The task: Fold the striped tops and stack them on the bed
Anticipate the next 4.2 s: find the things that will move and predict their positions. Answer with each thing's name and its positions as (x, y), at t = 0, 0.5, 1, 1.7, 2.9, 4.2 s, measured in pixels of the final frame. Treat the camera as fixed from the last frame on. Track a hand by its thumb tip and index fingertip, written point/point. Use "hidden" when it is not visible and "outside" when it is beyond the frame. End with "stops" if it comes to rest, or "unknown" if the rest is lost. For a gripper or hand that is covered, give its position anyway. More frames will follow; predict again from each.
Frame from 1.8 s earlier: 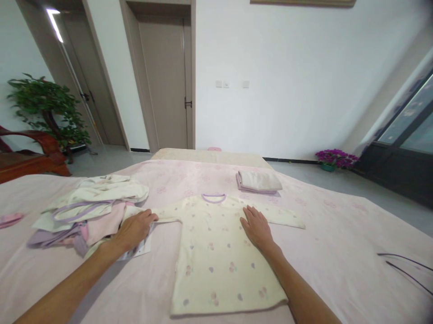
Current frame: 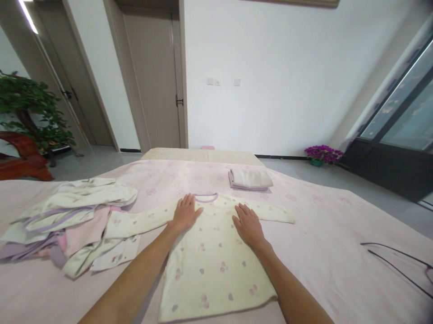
left hand: (202, 209)/(195, 197) (213, 231)/(208, 213) (200, 251)/(198, 230) (207, 269)/(208, 241) (206, 269)/(210, 242) (196, 320)/(212, 278)
right hand: (236, 217)/(236, 207) (236, 217)/(236, 208) (235, 218)/(236, 208) (210, 217)/(216, 204) (215, 207)/(220, 197) (221, 213)/(224, 202)

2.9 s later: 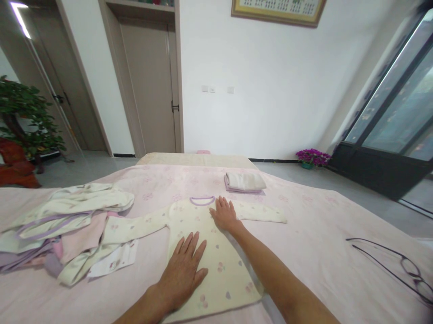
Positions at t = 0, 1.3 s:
left hand: (204, 269)/(207, 243) (195, 318)/(210, 277)

